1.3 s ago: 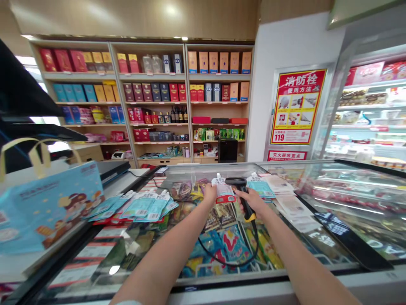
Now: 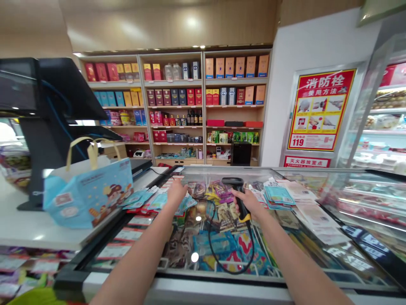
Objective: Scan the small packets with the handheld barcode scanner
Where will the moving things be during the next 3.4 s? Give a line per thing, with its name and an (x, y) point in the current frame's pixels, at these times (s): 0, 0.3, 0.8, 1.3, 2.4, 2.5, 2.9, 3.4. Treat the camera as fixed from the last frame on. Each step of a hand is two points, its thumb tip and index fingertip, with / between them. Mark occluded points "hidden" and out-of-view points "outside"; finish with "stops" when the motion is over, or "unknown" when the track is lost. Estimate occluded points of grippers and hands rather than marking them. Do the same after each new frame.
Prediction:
black and yellow barcode scanner: (238, 194) (222, 200) (223, 201) (220, 206) (258, 199) (267, 199) (277, 198) (270, 197)
light blue spouted pouch: (160, 199) (166, 195) (176, 188) (191, 189) (234, 187) (245, 189) (259, 194) (256, 195)
right hand: (230, 191)/(235, 196) (214, 198)/(220, 203) (216, 201)/(220, 204) (212, 208)/(217, 211) (248, 196)/(254, 202) (257, 195)/(264, 202) (267, 196)/(272, 201) (259, 194)/(265, 201)

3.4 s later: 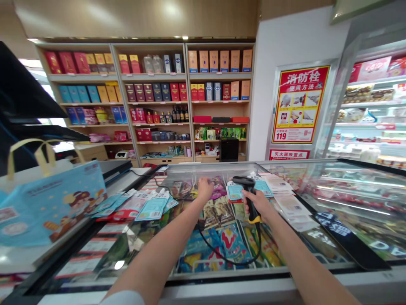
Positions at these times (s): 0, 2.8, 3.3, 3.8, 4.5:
black and yellow barcode scanner: (249, 193) (217, 197) (261, 190) (262, 190) (210, 192)
light blue spouted pouch: (154, 208) (198, 190) (238, 186) (237, 187) (235, 191)
left hand: (211, 184)/(211, 180) (194, 179)/(194, 179) (231, 174)/(228, 174) unknown
right hand: (239, 191)/(245, 196) (209, 197)/(215, 202) (251, 187)/(256, 192) (253, 187)/(258, 193) (201, 191)/(208, 196)

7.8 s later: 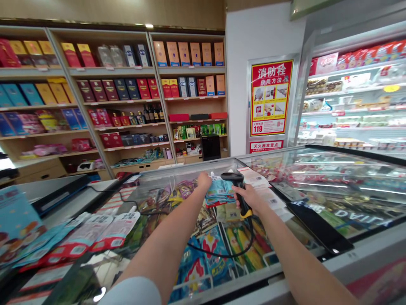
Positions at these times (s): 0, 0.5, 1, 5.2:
black and yellow barcode scanner: (239, 190) (221, 193) (175, 208) (243, 190)
light blue spouted pouch: (218, 187) (209, 194) (209, 194) hidden
red and white spouted pouch: (117, 231) (117, 231) hidden (218, 185)
left hand: (209, 179)/(208, 176) (181, 191)/(180, 189) unknown
right hand: (229, 189)/(235, 193) (211, 192)/(219, 196) (165, 207)/(173, 210) (233, 188)/(240, 192)

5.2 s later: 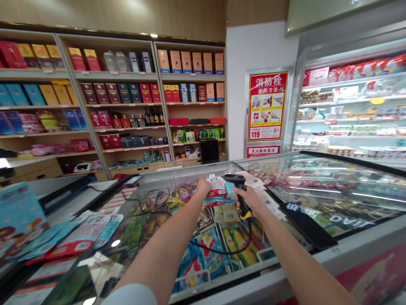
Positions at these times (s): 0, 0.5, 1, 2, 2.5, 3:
black and yellow barcode scanner: (240, 191) (199, 201) (191, 205) (172, 213) (168, 217) (169, 218)
light blue spouted pouch: hidden (46, 240) (46, 240) hidden hidden (136, 202)
left hand: (209, 184)/(207, 178) (166, 196)/(167, 192) (78, 221)/(62, 226) unknown
right hand: (231, 189)/(237, 193) (191, 201)/(197, 207) unknown

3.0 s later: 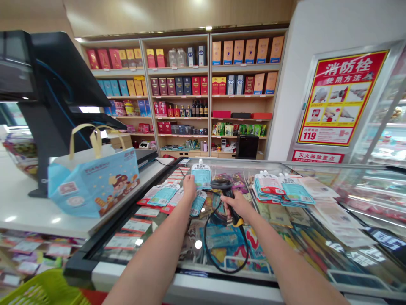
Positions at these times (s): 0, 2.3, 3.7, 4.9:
black and yellow barcode scanner: (227, 197) (326, 195) (220, 198) (220, 203)
light blue spouted pouch: (201, 176) (294, 184) stops
red and white spouted pouch: (161, 193) (161, 193) (184, 202) (192, 178)
left hand: (192, 173)/(194, 177) (283, 169)/(280, 166) (188, 202)/(180, 198) (185, 177)/(186, 179)
right hand: (219, 198)/(224, 200) (313, 190)/(320, 198) (213, 194)/(217, 199) (211, 202)/(218, 208)

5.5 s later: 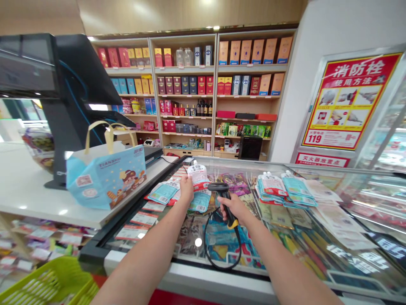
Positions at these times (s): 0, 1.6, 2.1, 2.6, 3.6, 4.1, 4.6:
black and yellow barcode scanner: (224, 200) (279, 192) (228, 192) (230, 197) (226, 202) (254, 192) (325, 192)
red and white spouted pouch: (198, 177) hidden (276, 184) (276, 184) (276, 184) (276, 184) hidden
light blue spouted pouch: (200, 201) (200, 201) (202, 199) (204, 179) (201, 180) (232, 176) (294, 174)
left hand: (191, 174)/(192, 177) (239, 179)/(234, 173) (203, 207)/(194, 190) (201, 175)/(198, 177) (195, 173)/(196, 178) (222, 168)/(224, 171) (281, 165)/(282, 167)
right hand: (216, 198)/(222, 205) (270, 189)/(275, 196) (220, 189)/(224, 196) (221, 194)/(226, 201) (217, 201)/(223, 208) (244, 189)/(250, 198) (312, 186)/(316, 191)

